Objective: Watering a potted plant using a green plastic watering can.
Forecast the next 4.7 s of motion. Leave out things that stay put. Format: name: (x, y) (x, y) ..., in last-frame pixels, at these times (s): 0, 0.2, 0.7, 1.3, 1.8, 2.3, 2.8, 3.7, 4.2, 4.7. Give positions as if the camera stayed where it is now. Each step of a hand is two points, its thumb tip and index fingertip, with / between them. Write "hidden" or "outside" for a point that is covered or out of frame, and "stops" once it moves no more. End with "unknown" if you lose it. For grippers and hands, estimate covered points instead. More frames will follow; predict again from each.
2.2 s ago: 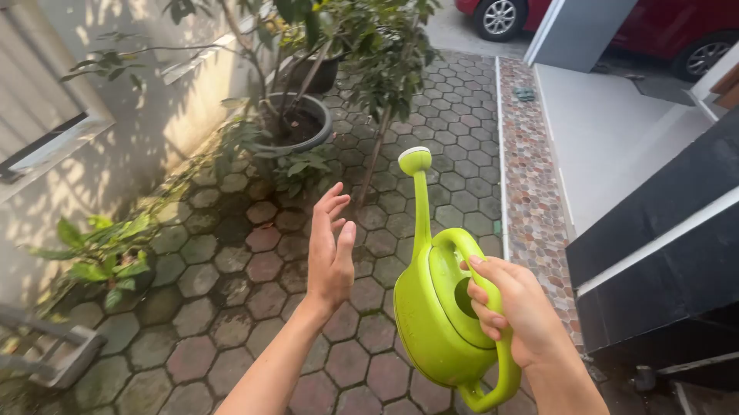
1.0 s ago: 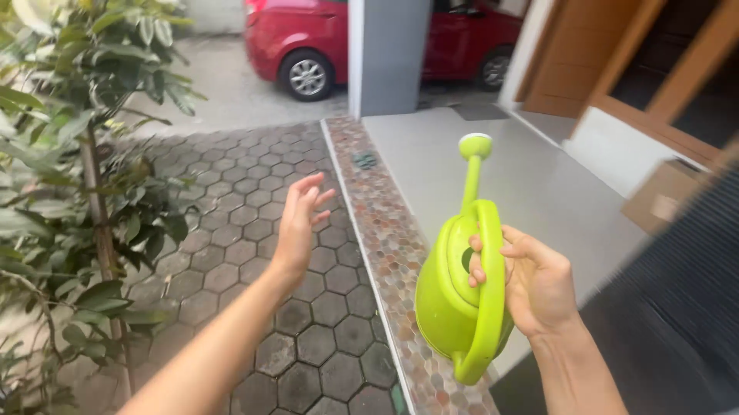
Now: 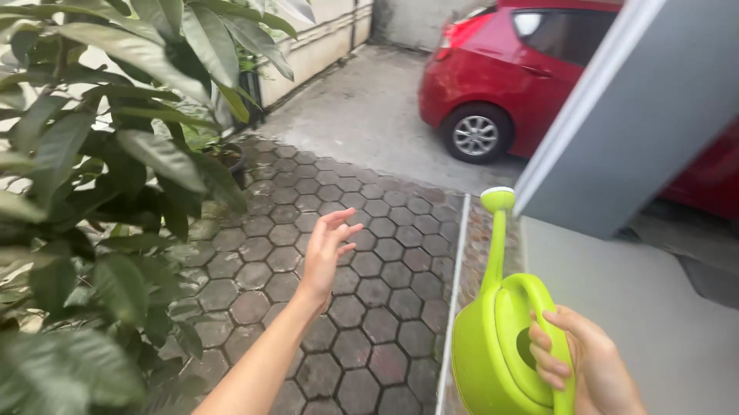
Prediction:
green plastic watering can: (506, 352) (463, 268) (384, 144) (271, 94) (201, 127) (187, 176) (202, 173) (188, 173) (207, 165) (185, 175)
left hand: (343, 230)/(348, 213) (334, 172)/(337, 161) (257, 122)/(252, 117) (171, 96)/(170, 95) (117, 133)/(114, 138) (111, 195)/(102, 192) (127, 195)/(119, 189) (130, 200)/(127, 196) (132, 208)/(129, 207) (124, 211)/(131, 220)
right hand: (554, 318)/(541, 320) (496, 237)/(484, 243) (392, 122)/(384, 129) (265, 82)/(261, 87) (193, 120)/(198, 126) (176, 167)/(181, 165) (171, 156)/(171, 155) (156, 155)/(162, 152) (174, 148)/(182, 144) (153, 159)/(157, 155)

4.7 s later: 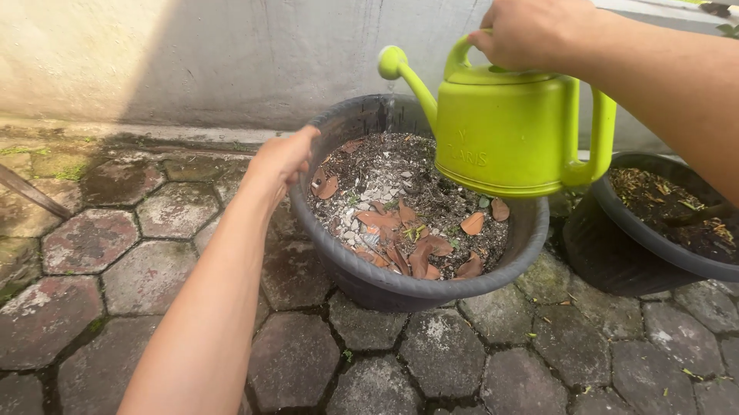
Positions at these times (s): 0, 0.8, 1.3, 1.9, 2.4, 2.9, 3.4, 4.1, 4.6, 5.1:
green plastic watering can: (506, 130) (504, 163) (561, 208) (567, 210) (500, 199) (481, 190) (434, 190) (527, 195) (499, 210) (489, 192)
left hand: (316, 133)/(315, 160) (286, 107)/(297, 104) (296, 118)/(307, 119) (271, 97)/(293, 79) (287, 107)/(290, 135) (280, 75)/(291, 78) (274, 73)/(289, 70) (296, 90)/(308, 90) stops
right hand: (476, 34)/(491, 32) (455, 74)/(513, 80) (504, 119)/(583, 125) (497, 126)/(575, 127) (446, 119)/(503, 106) (419, 125)/(472, 112) (403, 105)/(436, 95) (492, 113)/(524, 100) (456, 130)/(493, 110) (464, 113)/(485, 98)

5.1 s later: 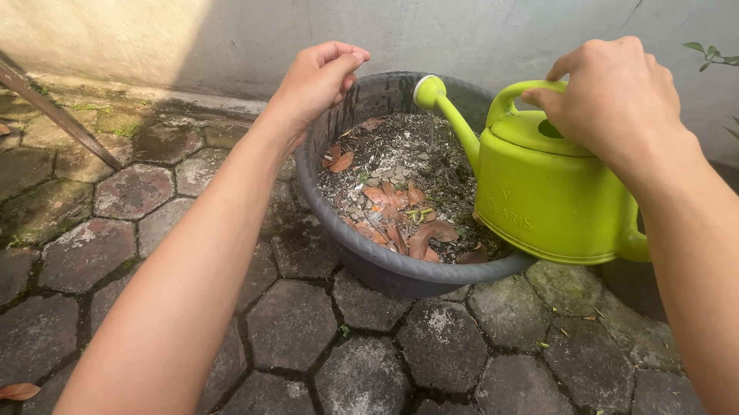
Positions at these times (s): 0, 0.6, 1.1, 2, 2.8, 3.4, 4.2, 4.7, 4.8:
green plastic watering can: (552, 187) (563, 187) (623, 191) (653, 208) (662, 215) (611, 188) (561, 187) (540, 200) (535, 199)
left hand: (360, 60)/(370, 64) (353, 68)/(366, 70) (355, 76)/(369, 76) (357, 78)/(369, 114) (355, 68)/(367, 75) (357, 68)/(368, 76) (351, 75)/(366, 79) (352, 77)/(364, 80) (347, 76)/(358, 79)
right hand: (535, 96)/(563, 80) (551, 91)/(588, 72) (628, 82)/(669, 78) (626, 100)/(678, 89) (616, 102)/(676, 99) (587, 85)/(635, 74) (556, 97)/(589, 87) (522, 106)/(547, 88) (514, 109)/(541, 91)

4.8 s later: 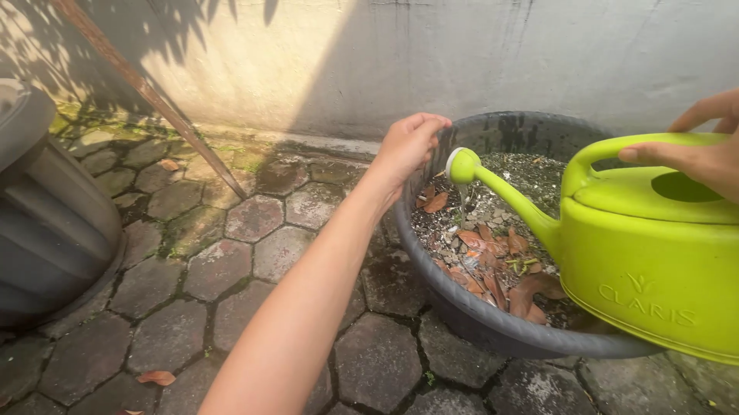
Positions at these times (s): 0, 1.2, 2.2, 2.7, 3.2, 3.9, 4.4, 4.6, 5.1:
green plastic watering can: (658, 259) (665, 268) (653, 222) (660, 219) (593, 196) (703, 206) outside outside outside
left hand: (440, 126)/(452, 127) (431, 130)/(444, 132) (423, 124)/(438, 127) (434, 123)/(425, 146) (442, 145)/(411, 154) (427, 137)/(427, 160) (466, 128)/(474, 136) (464, 128)/(469, 137) (454, 123)/(461, 128)
right hand: (630, 156)/(669, 136) (601, 167)/(655, 144) (655, 123)/(678, 109) (681, 122)/(693, 106) (603, 105)/(608, 87) (729, 96)/outside outside outside outside

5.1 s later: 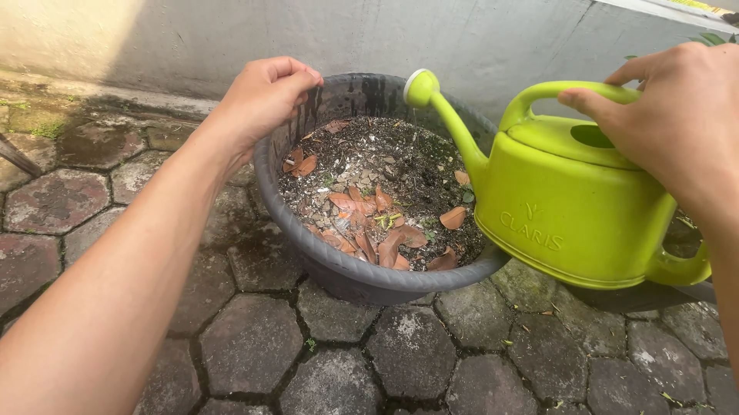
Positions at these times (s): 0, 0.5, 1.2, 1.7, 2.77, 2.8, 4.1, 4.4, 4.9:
green plastic watering can: (573, 202) (648, 235) (628, 229) (598, 198) (632, 226) (628, 226) (504, 197) (531, 203) (551, 191)
left hand: (314, 82)/(323, 88) (318, 87)/(326, 98) (334, 93)/(342, 100) (346, 108)/(352, 113) (361, 111)/(362, 115) (360, 110)/(362, 114) (312, 103)/(316, 101) (302, 98)/(308, 95) (304, 96)/(311, 96)
right hand: (579, 89)/(619, 69) (637, 118)/(675, 112) (614, 112)/(657, 103) (591, 99)/(664, 107) (582, 126)/(688, 152) (576, 127)/(682, 149) (444, 121)/(522, 119) (472, 122)/(559, 121) (496, 101)/(576, 91)

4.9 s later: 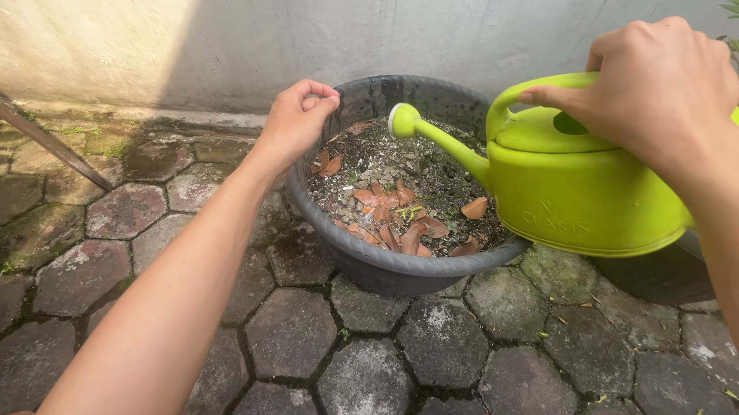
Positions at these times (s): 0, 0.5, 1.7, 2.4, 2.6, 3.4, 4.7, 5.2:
green plastic watering can: (587, 182) (535, 180) (660, 212) (662, 250) (666, 244) (703, 222) (540, 144) (517, 121)
left hand: (329, 104)/(336, 103) (332, 98)/(329, 88) (364, 102)/(369, 115) (365, 94)/(374, 99) (363, 91)/(372, 96) (359, 88)/(371, 95) (329, 80)/(342, 84) (329, 80)/(341, 85)
right hand: (521, 93)/(609, 75) (498, 92)/(560, 84) (623, 98)/(695, 107) (623, 129)/(708, 120) (619, 127)/(715, 132) (677, 83)/outside (551, 38)/(553, 28) (523, 34)/(521, 16)

